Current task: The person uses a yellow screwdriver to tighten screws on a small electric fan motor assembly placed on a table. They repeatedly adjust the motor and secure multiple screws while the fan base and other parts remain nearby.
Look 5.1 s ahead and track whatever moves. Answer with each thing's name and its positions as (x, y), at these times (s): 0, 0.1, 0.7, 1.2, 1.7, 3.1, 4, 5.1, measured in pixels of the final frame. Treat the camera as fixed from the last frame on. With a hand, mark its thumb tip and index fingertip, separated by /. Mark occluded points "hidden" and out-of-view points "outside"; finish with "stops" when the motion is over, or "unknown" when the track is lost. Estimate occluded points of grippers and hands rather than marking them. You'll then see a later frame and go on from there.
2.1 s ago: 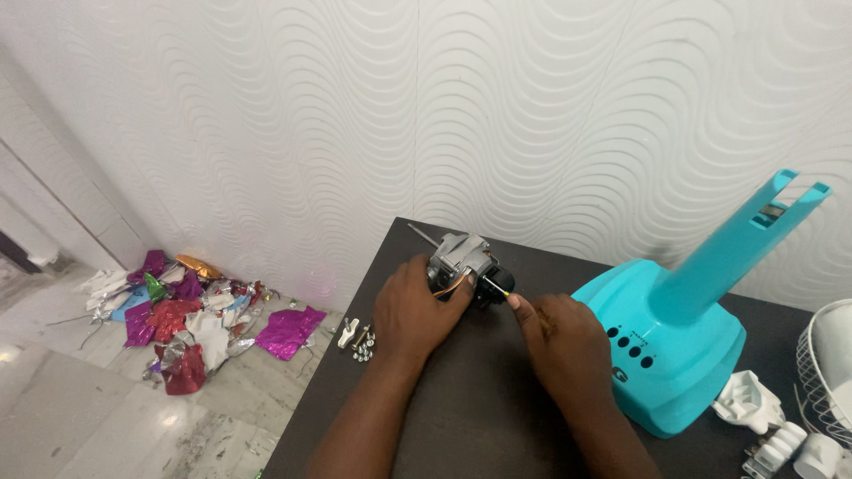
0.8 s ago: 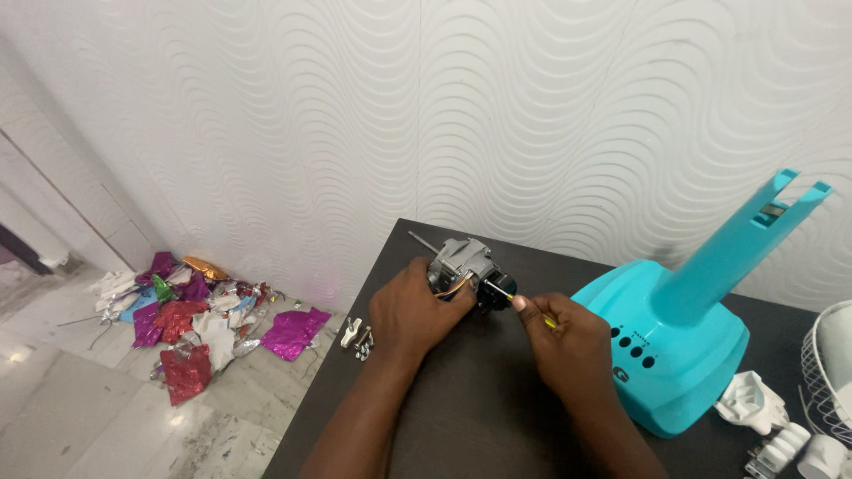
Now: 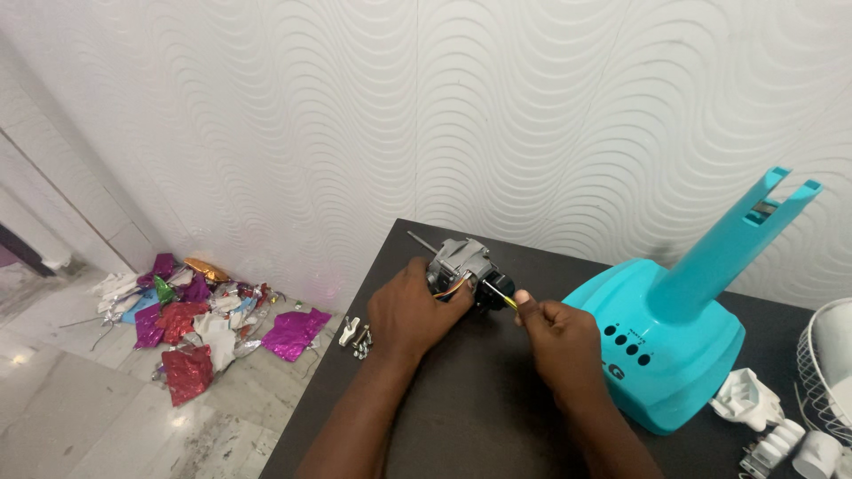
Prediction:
yellow screwdriver: (510, 302) (508, 301) (508, 301) (517, 289) (516, 285) (514, 292) stops
left hand: (468, 285)/(427, 269) (469, 285)/(428, 271) (467, 288)/(428, 271) (469, 284)/(430, 261) (465, 288)/(432, 262) (455, 287)/(445, 274) (453, 288)/(447, 285) (459, 280)/(450, 286)
right hand: (519, 294)/(521, 330) (516, 295)/(522, 328) (517, 301)/(525, 334) (523, 289)/(532, 324) (521, 290)/(529, 316) (487, 308)/(510, 311) stops

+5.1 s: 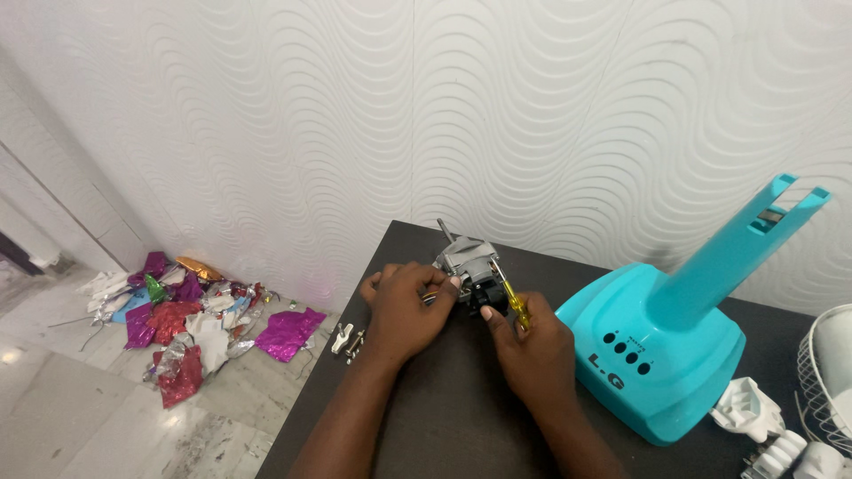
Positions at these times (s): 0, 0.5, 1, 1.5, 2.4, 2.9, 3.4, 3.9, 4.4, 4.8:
small electric fan motor: (474, 270) (474, 270) (472, 268) (472, 268) (485, 267) (492, 264) (482, 252) (480, 252) (459, 261) (469, 268)
yellow screwdriver: (514, 297) (513, 297) (514, 296) (509, 299) (521, 299) (522, 295) (498, 297) (488, 300) (480, 309) (507, 302)
left hand: (457, 283)/(448, 289) (455, 279)/(450, 289) (453, 279)/(445, 288) (457, 276)/(446, 286) (467, 281)/(465, 292) (469, 283)/(472, 285) (449, 260)/(451, 281) (446, 254)/(443, 282) (430, 248)/(430, 265) (448, 255)/(434, 262)
right hand: (485, 311)/(509, 314) (483, 311)/(510, 317) (486, 311)/(507, 311) (486, 310)/(500, 301) (504, 297)/(511, 301) (505, 298)/(519, 294) (491, 312)/(504, 294) (487, 313)/(497, 296) (478, 325)/(487, 302) (480, 309)/(491, 299)

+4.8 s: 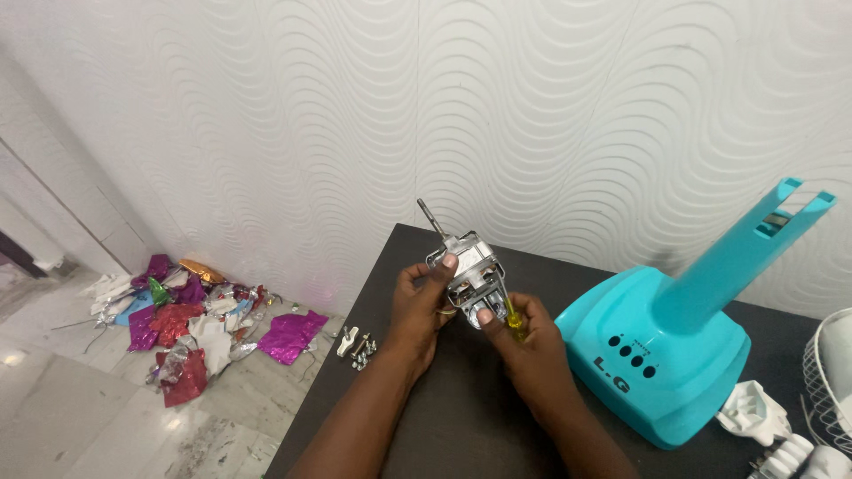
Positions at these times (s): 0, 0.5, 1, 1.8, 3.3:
yellow screwdriver: (509, 305) (518, 308) (526, 302) (537, 306) (524, 310)
left hand: (450, 258)/(435, 265) (452, 261)/(451, 267) (461, 266)/(466, 274) (460, 271)/(470, 263) (464, 281)/(469, 266)
right hand: (482, 312)/(493, 302) (482, 318)/(485, 305) (491, 315)/(502, 294) (510, 315)/(525, 280) (498, 320)/(518, 291)

